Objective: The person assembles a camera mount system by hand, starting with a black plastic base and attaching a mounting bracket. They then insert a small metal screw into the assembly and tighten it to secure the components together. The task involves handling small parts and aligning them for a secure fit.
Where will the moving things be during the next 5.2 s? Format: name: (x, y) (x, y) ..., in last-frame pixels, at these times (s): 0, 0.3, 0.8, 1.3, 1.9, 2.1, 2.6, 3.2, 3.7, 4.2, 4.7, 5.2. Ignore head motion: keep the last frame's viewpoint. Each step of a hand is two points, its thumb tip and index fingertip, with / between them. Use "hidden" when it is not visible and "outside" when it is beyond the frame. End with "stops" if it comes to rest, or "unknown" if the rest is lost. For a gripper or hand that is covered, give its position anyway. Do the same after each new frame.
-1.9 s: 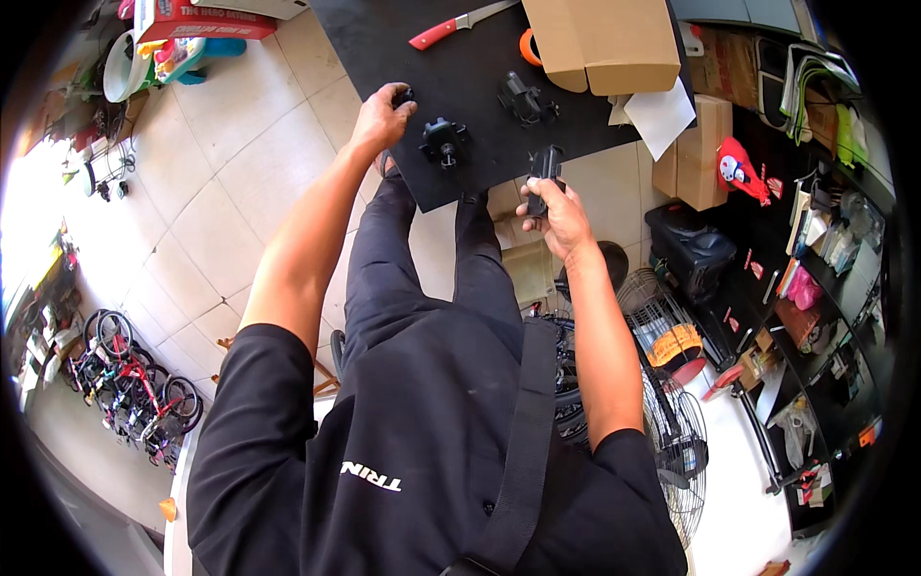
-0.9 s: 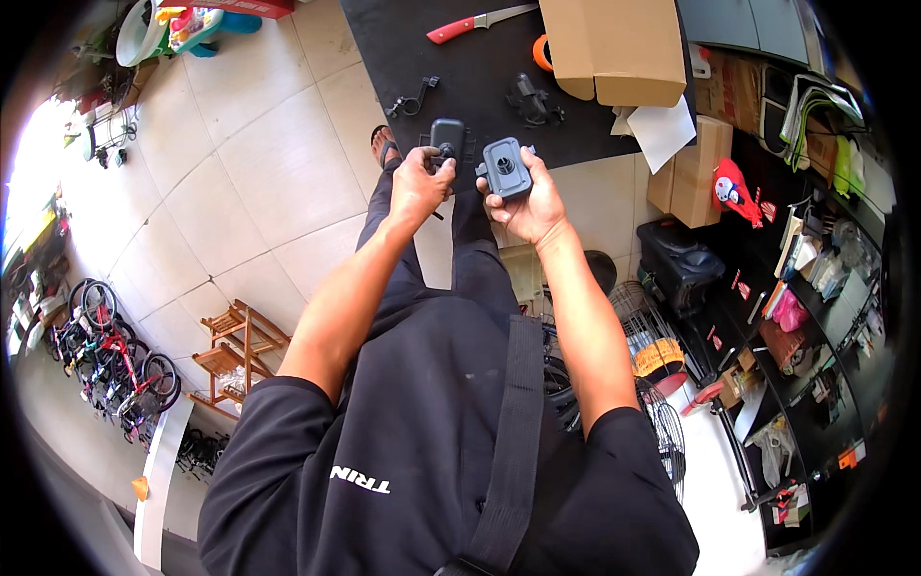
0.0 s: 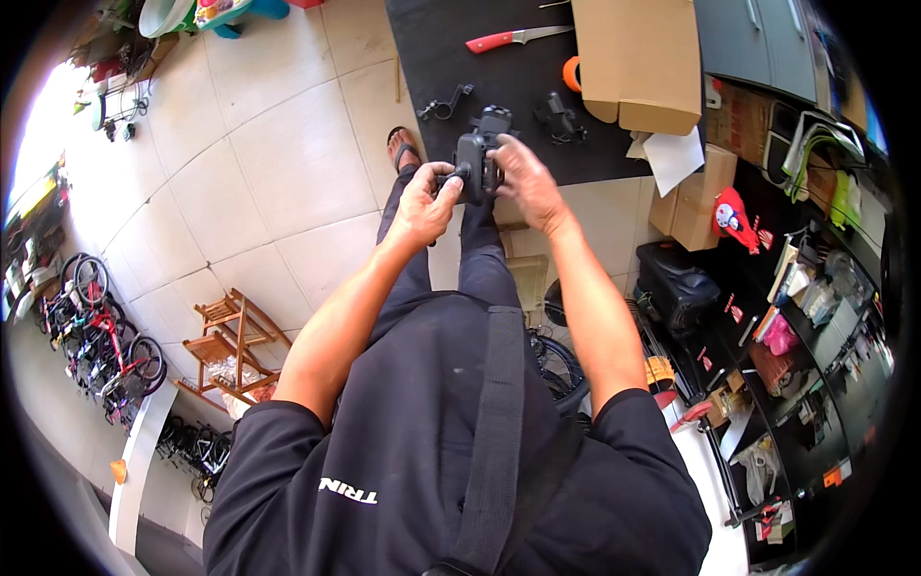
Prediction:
grey-black phone holder cradle: (494, 125) (494, 125) (494, 125) (494, 125) (482, 116) (501, 119) (564, 175) (580, 203) (623, 213) (605, 218) (541, 203) (457, 182)
black phone holder cradle: (472, 167) (481, 186) (529, 186) (529, 140) (525, 155) stops
black flat mounting arm with ball end: (442, 187) (459, 208) (441, 210) (427, 181) (425, 174) (430, 165) (518, 207) (556, 247) (591, 264) (570, 342) (438, 350) (339, 348)
left hand: (458, 183)/(454, 174) (470, 211)/(468, 199) (440, 208)/(449, 213) (429, 190)/(435, 190) (427, 186)/(433, 185) (435, 176)/(441, 174) (517, 195)/(517, 183) (545, 209)/(543, 187) (556, 221)/(555, 189) (552, 231)/(550, 198) (495, 230)/(512, 172) (429, 220)/(429, 180)
right hand: (500, 154)/(498, 142) (485, 209)/(475, 155) (544, 188)/(505, 157) (512, 156)/(550, 139) (472, 135)/(511, 104) (494, 124)/(512, 116) (571, 147)/(527, 147) (595, 157)/(547, 165) (641, 155)/(586, 156) (628, 146)/(565, 159) (577, 115)/(515, 131) (507, 112)/(453, 110)

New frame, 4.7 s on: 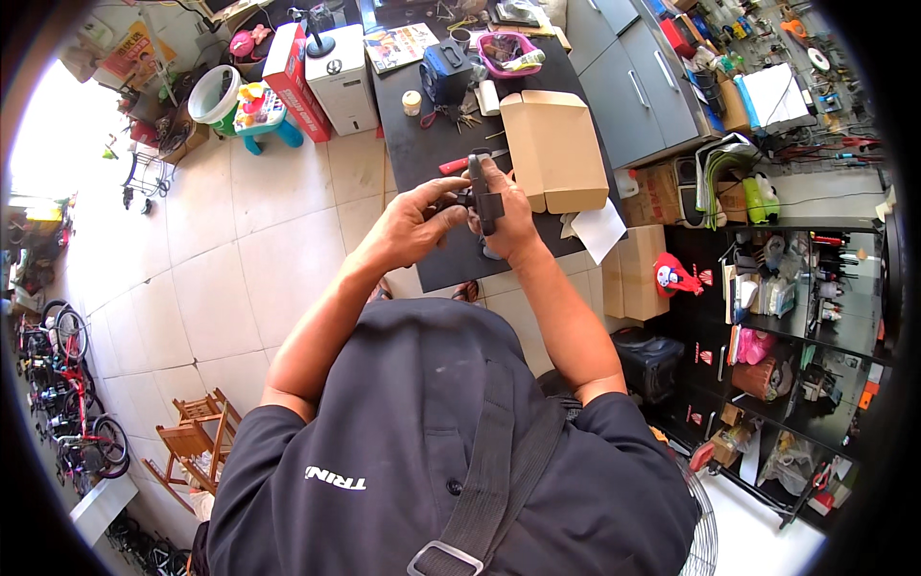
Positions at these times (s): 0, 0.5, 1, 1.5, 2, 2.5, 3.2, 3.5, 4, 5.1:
grey-black phone holder cradle: (482, 193) (442, 191) (469, 198) (468, 210) (471, 208) (471, 209) (477, 202) (474, 210) (480, 204) (475, 191)
black flat mounting arm with ball end: (443, 203) (409, 204) (428, 212) (419, 248) (443, 227) (441, 217) (443, 213) (446, 218) (450, 215) (448, 203)
left hand: (462, 209)/(468, 187) (429, 209)/(429, 191) (447, 214)/(448, 192) (445, 199)/(452, 228) (457, 211)/(462, 220) (458, 225)/(462, 204) (462, 211)/(465, 201) (463, 216)/(463, 227) (470, 226)/(467, 203) (464, 213)/(459, 188)
right hand: (493, 158)/(468, 174) (463, 162)/(438, 169) (482, 167)/(460, 185) (479, 168)/(456, 186) (481, 174)/(461, 185) (484, 171)/(461, 181) (486, 172)/(467, 190) (485, 174)/(465, 190) (490, 173)/(471, 189) (481, 164)/(460, 172)

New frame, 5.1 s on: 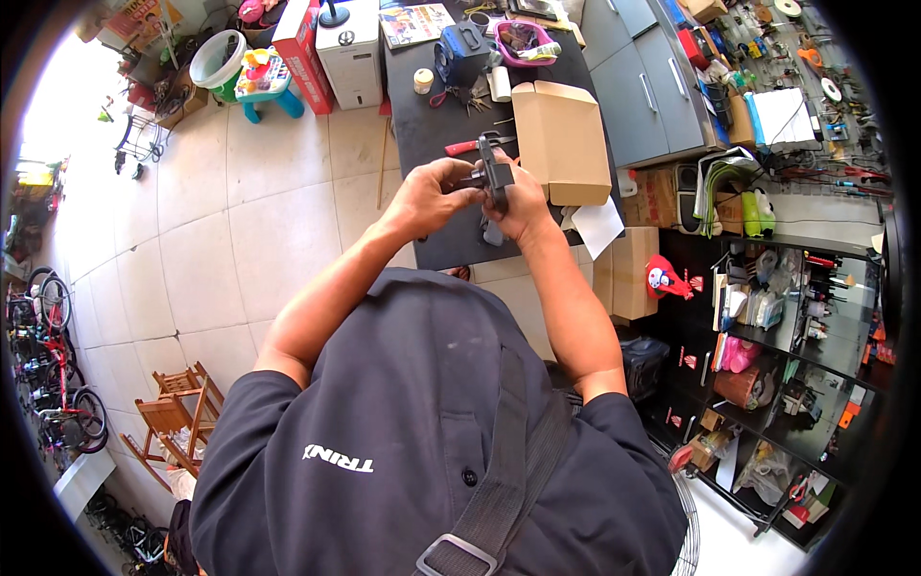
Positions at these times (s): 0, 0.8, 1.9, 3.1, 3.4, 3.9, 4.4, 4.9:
grey-black phone holder cradle: (494, 173) (492, 176) (489, 178) (459, 175) (464, 177) (467, 151) (509, 133) (511, 131)
black flat mounting arm with ball end: (463, 183) (461, 191) (456, 187) (405, 221) (418, 207) (439, 186) (456, 171) (464, 166)
left hand: (480, 194)/(476, 169) (479, 203)/(475, 181) (477, 201)/(471, 176) (443, 186)/(450, 192) (447, 183)/(456, 174) (443, 174)/(458, 172) (450, 159)/(466, 161) (454, 190)/(462, 176)
right hand: (500, 147)/(477, 153) (501, 148)/(475, 153) (497, 152)/(482, 168) (459, 216)/(477, 144) (454, 219)/(483, 159) (465, 186)/(474, 169) (488, 151)/(485, 162) (488, 153)/(507, 147)

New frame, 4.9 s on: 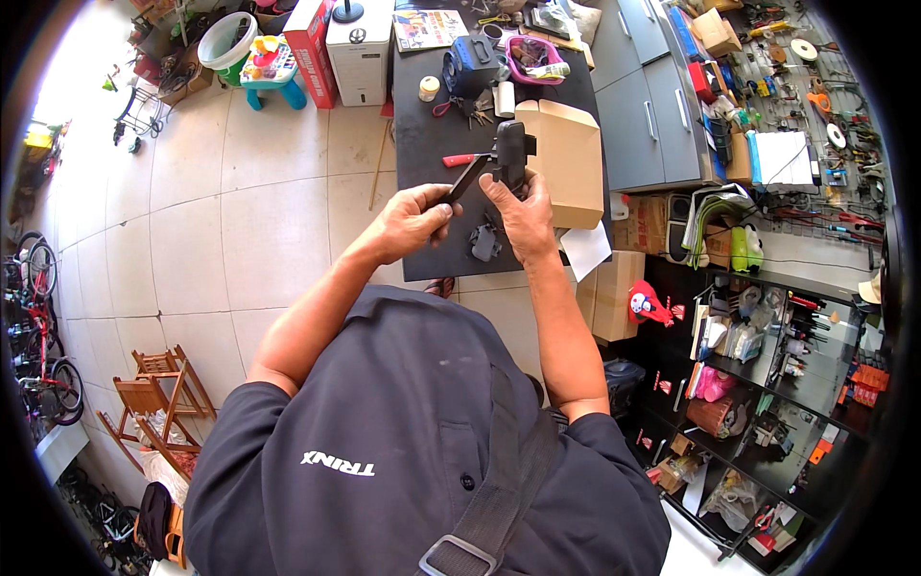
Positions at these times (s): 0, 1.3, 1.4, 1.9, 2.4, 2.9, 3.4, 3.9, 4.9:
grey-black phone holder cradle: (511, 156) (555, 201) (557, 202) (539, 184) (517, 152) (513, 152) (497, 150) (500, 156) (512, 183)
black flat mounting arm with ball end: (460, 184) (497, 179) (499, 178) (486, 170) (469, 154) (452, 163) (445, 179) (449, 188) (458, 234)
left hand: (448, 208)/(457, 194) (462, 176)/(475, 176) (465, 180)/(477, 177) (454, 163)/(464, 176) (451, 145)/(460, 154) (455, 139)/(466, 145) (465, 156)/(477, 157) (475, 166)/(474, 179) (488, 190)/(503, 175)
right hand: (486, 176)/(505, 170) (494, 192)/(538, 168) (493, 196)/(539, 173) (487, 190)/(528, 172) (486, 175)/(521, 171) (485, 181)/(516, 166) (461, 190)/(546, 153) (476, 184)/(540, 154) (514, 191)/(504, 167)

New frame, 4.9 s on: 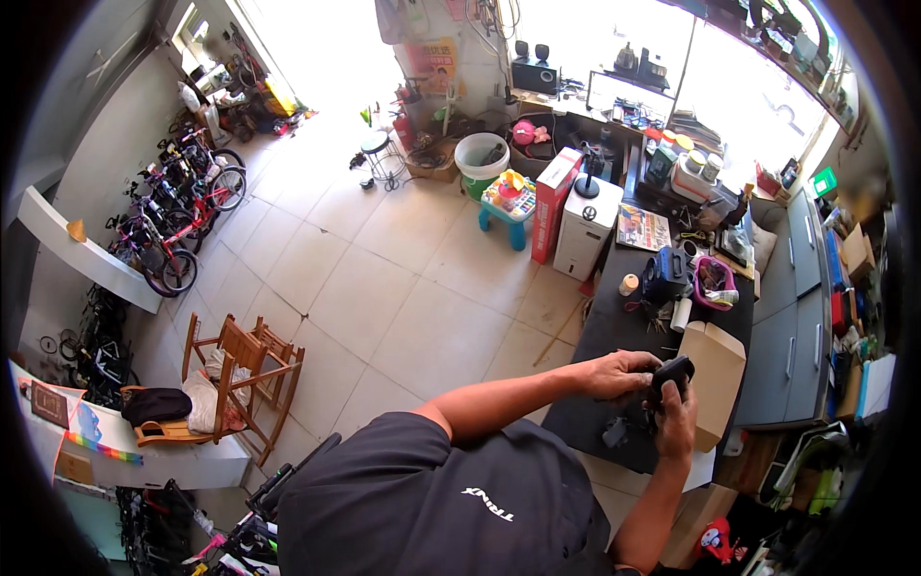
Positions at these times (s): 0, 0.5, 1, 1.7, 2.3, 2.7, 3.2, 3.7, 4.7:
grey-black phone holder cradle: (671, 379) (677, 400) (689, 422) (688, 399) (695, 384) (612, 423) (603, 439) (602, 452) (602, 407)
black handlebar ring clamp with ball arm: (585, 374) (585, 374) (585, 374) (585, 374) (585, 374) (585, 374) (585, 374) (585, 374) (597, 394)
black flat mounting arm with ball end: (622, 399) (619, 418) (620, 434) (645, 426) (647, 409) (575, 436) (566, 450) (573, 461) (578, 421)
left hand: (653, 378)/(665, 372) (665, 386)/(661, 402) (669, 414)/(673, 414) (660, 385)/(676, 388) (676, 384)/(682, 379) (597, 417)/(599, 423) (586, 435)/(583, 443) (561, 398)/(553, 392) (587, 410)/(585, 396)
right hand: (670, 384)/(669, 367) (694, 395)/(669, 371) (712, 422)/(680, 405) (704, 382)/(690, 378) (714, 370)/(688, 365) (629, 410)/(619, 417) (610, 441)/(601, 441) (605, 456)/(602, 457) (603, 417)/(612, 416)

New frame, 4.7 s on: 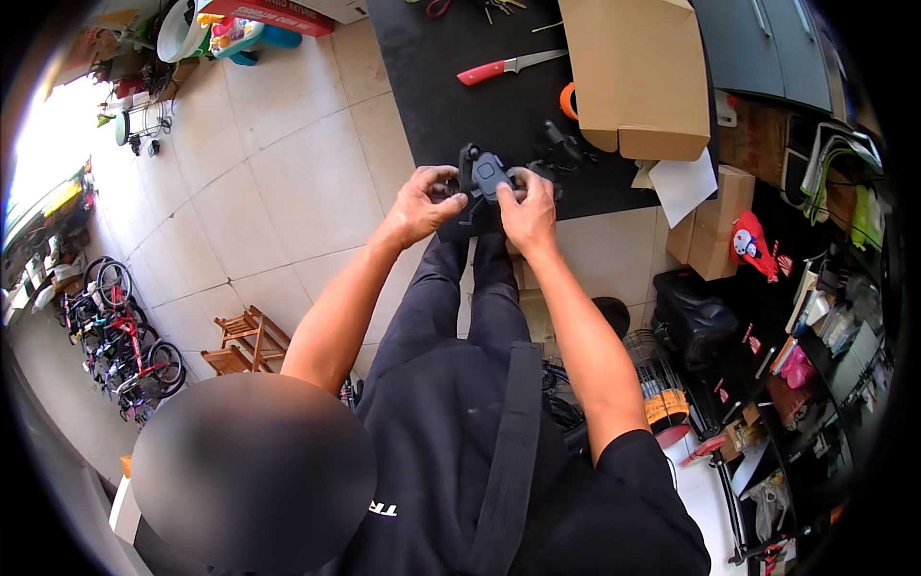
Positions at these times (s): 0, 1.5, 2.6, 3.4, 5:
black handlebar ring clamp with ball arm: (460, 173) (450, 248) (462, 253) (478, 246) (412, 297)
black flat mounting arm with ball end: (469, 213) hidden hidden hidden (492, 259)
left hand: (465, 201)/(455, 175) (465, 258)/(457, 226) (470, 266)/(460, 233) (457, 259)/(453, 225) (420, 288)/(428, 274)
right hand: (499, 189)/(518, 172) (477, 224)/(484, 193) (490, 229)/(483, 218) (513, 205)/(505, 213) (451, 308)/(451, 313)

